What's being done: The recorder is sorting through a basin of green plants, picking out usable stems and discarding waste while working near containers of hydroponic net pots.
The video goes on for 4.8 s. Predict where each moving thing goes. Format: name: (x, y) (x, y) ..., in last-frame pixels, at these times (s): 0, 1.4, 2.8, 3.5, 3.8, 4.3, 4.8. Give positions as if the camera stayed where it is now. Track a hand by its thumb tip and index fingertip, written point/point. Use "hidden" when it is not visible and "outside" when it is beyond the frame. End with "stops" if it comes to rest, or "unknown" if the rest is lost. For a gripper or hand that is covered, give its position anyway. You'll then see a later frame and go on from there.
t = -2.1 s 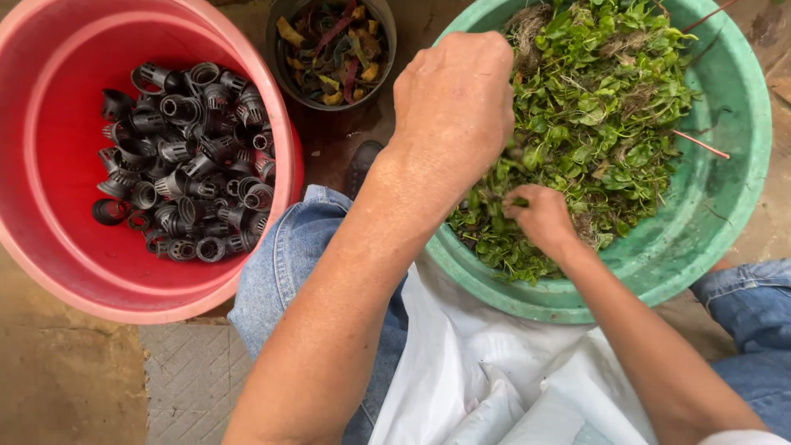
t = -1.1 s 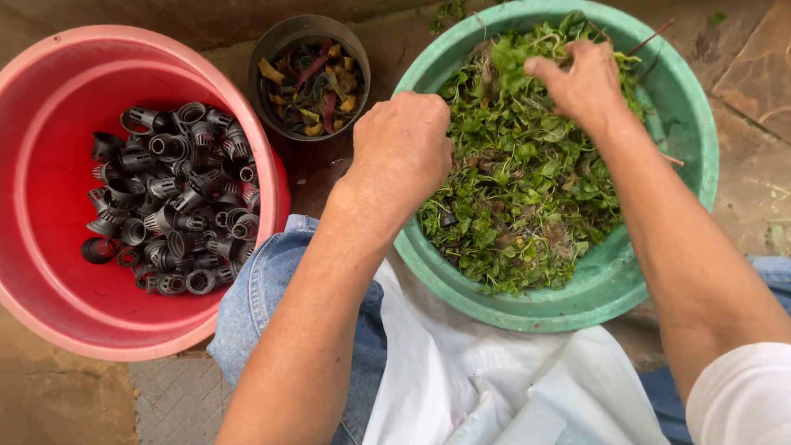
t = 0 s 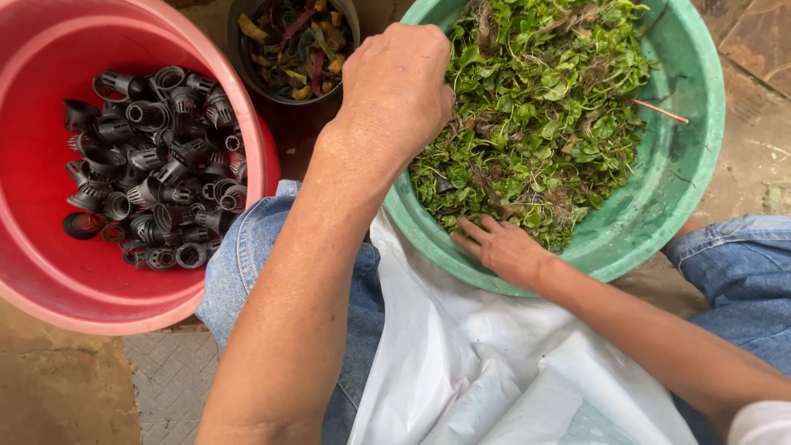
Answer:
dark felt wick strip: hidden hidden hidden hidden hidden (481, 173) (536, 175)
left hand: (428, 88)/(423, 71) (438, 88)/(426, 70) (480, 128)/(483, 120) (445, 108)/(429, 94) (353, 23)/(336, 24) (404, 45)/(386, 41) (538, 174)/(526, 189)
right hand: (490, 250)/(455, 226) (546, 239)/(532, 229) (565, 167)/(558, 153) (451, 93)/(443, 80) (386, 57)/(369, 34) (488, 192)/(494, 186) (584, 186)/(574, 185)

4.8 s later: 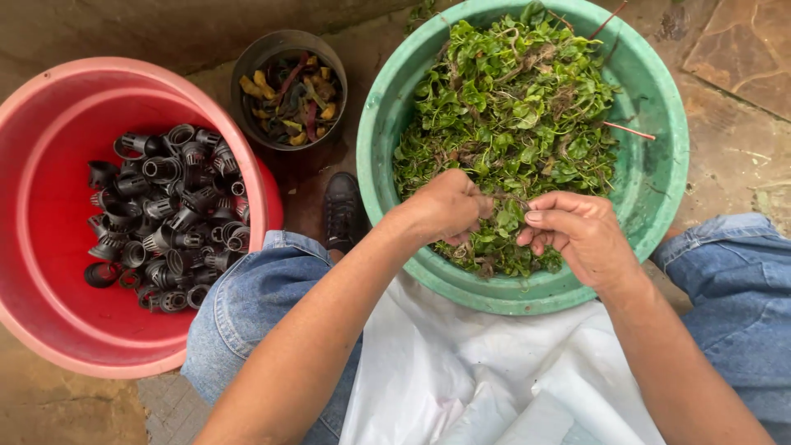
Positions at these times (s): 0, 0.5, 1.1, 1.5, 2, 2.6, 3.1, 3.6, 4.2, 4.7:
dark felt wick strip: (507, 200) (513, 198) (543, 209) (556, 202) (637, 194) (609, 200) (582, 199) (565, 178) (531, 140) (543, 179)
left hand: (493, 205)/(486, 218) (528, 172)/(542, 164) (574, 195)/(588, 190) (555, 163)/(563, 167) (493, 211)/(491, 212) (543, 140)/(581, 75) (612, 214)/(603, 216) (603, 178)/(592, 183) (563, 132)/(555, 142) (579, 174)/(574, 171)
right hand: (538, 212)/(530, 212) (537, 239)/(530, 231) (587, 205)/(584, 198) (633, 197)/(630, 189) (699, 190)/(698, 186) (662, 203)/(660, 197) (630, 209)/(624, 198) (611, 211)/(623, 197) (709, 213)/(716, 205) (600, 209)/(614, 201)

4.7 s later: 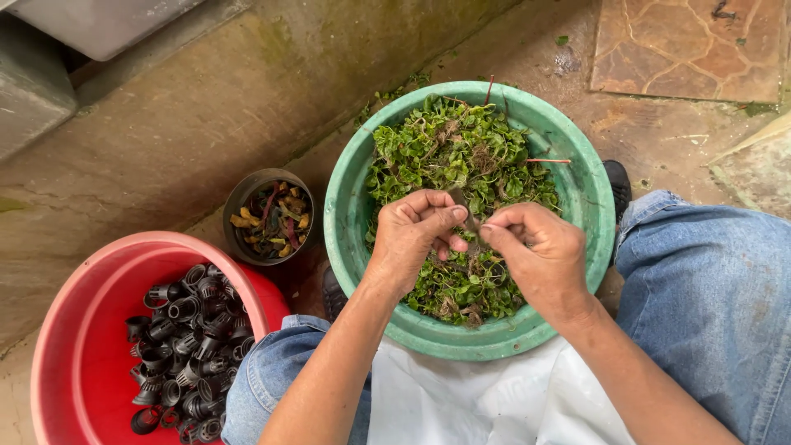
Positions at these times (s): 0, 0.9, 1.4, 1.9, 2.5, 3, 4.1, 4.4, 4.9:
dark felt wick strip: (466, 216) (477, 230) (448, 207) (464, 213) (456, 214) (429, 215) (341, 194) (216, 191) hidden
left hand: (459, 211)/(457, 210) (472, 246)/(472, 245) (439, 207)/(443, 205) (463, 230)/(462, 208) (446, 220)/(450, 196) (413, 199)/(412, 175) (390, 255)/(398, 253) (394, 290)/(398, 283) (352, 248)/(353, 213)
right hand: (485, 232)/(491, 223) (530, 206)/(528, 196) (473, 239)/(468, 220) (480, 227)/(483, 224) (532, 197)/(530, 188) (474, 268)/(473, 267) (311, 147)/(309, 141) (215, 204)/(207, 195) (449, 260)/(441, 261)

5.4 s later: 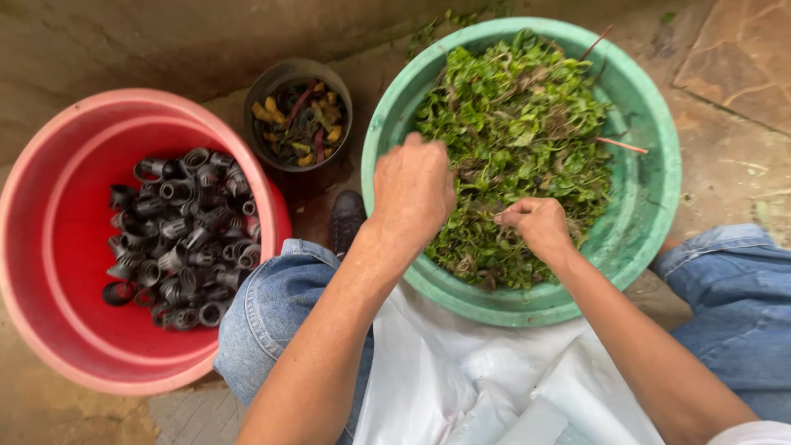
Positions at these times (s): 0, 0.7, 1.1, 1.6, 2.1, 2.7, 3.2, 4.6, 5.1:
dark felt wick strip: hidden (577, 213) (582, 188) (549, 143) (570, 158) (570, 187) (577, 184) (548, 170) (588, 178)
left hand: (446, 178)/(436, 169) (565, 209)/(575, 207) (574, 184)/(577, 174) (540, 129)/(541, 125) (559, 170)/(561, 140) (556, 175)/(559, 166) (562, 179)/(563, 170) (540, 152)/(545, 133) (586, 197)/(590, 137)
right hand: (500, 219)/(504, 221) (624, 195)/(621, 176) (645, 182)/(630, 164) (582, 240)/(574, 222) (612, 195)/(609, 174) (594, 208)/(591, 204) (592, 199)/(612, 166) (629, 196)/(646, 163) (606, 205)/(594, 184)

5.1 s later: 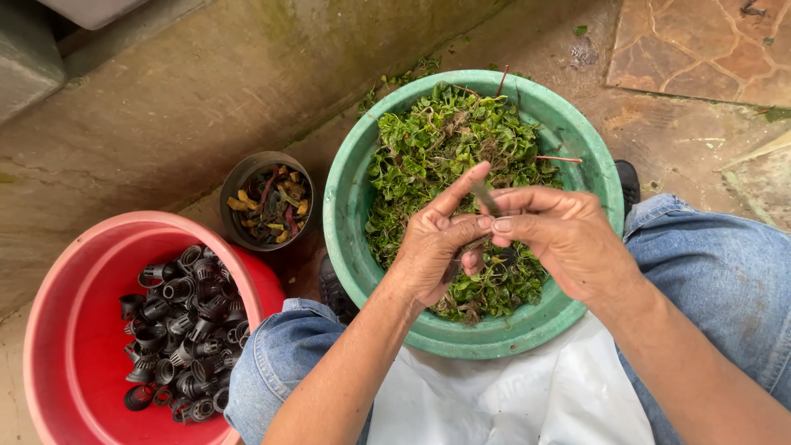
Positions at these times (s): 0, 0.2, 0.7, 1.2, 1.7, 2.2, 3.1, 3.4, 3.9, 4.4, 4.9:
dark felt wick strip: (487, 205) (505, 223) (489, 247) (485, 239) (486, 230) (484, 224) (481, 220) (488, 231) (481, 229) (479, 210) (477, 210)
left hand: (488, 222)/(483, 171) (487, 217)/(496, 204) (488, 227)/(493, 227) (480, 219)/(485, 218) (476, 223)/(481, 220) (472, 221)/(477, 215) (464, 229)/(464, 223) (467, 244)/(467, 236) (458, 243)/(460, 236) (459, 219)/(458, 213) (460, 220)/(456, 215)
right hand: (505, 225)/(493, 210) (517, 208)/(516, 201) (562, 176)/(558, 165) (498, 221)/(497, 212) (501, 216)/(504, 199) (517, 203)/(514, 204) (517, 204)/(507, 187) (522, 205)/(516, 193) (506, 217)/(501, 205) (484, 228)/(490, 201) (503, 218)/(488, 219)

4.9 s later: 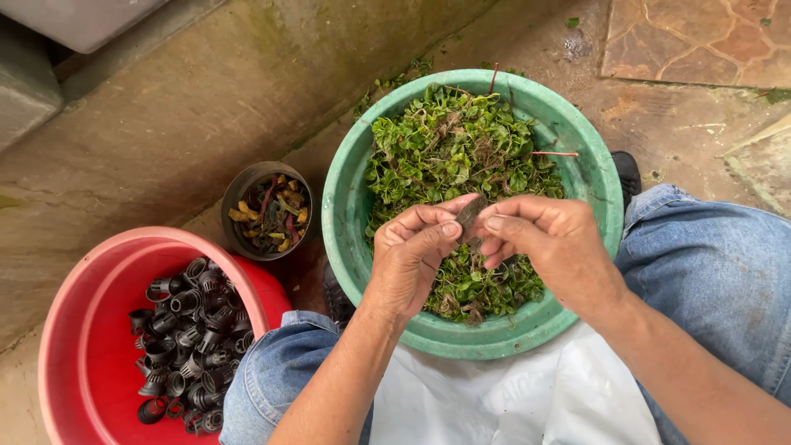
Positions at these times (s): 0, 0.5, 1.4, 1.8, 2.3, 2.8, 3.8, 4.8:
dark felt wick strip: (468, 216) (460, 221) (435, 218) (268, 226) hidden hidden hidden hidden
clump of green plants with tangled roots: hidden hidden hidden hidden hidden hidden (491, 201) (515, 185)
left hand: (451, 227)/(447, 222) (437, 233)/(437, 232) (415, 253)/(410, 253) (251, 265)/(229, 242) (248, 221)/(258, 202) (287, 209)/(292, 195) (471, 282)/(479, 236) (461, 253)/(460, 244)
right hand: (495, 223)/(480, 224) (517, 200)/(514, 188) (455, 169)/(436, 202) (264, 185)/(264, 184) (455, 285)/(455, 257) (443, 286)/(431, 275) (521, 177)/(507, 172) (558, 165)/(544, 156)

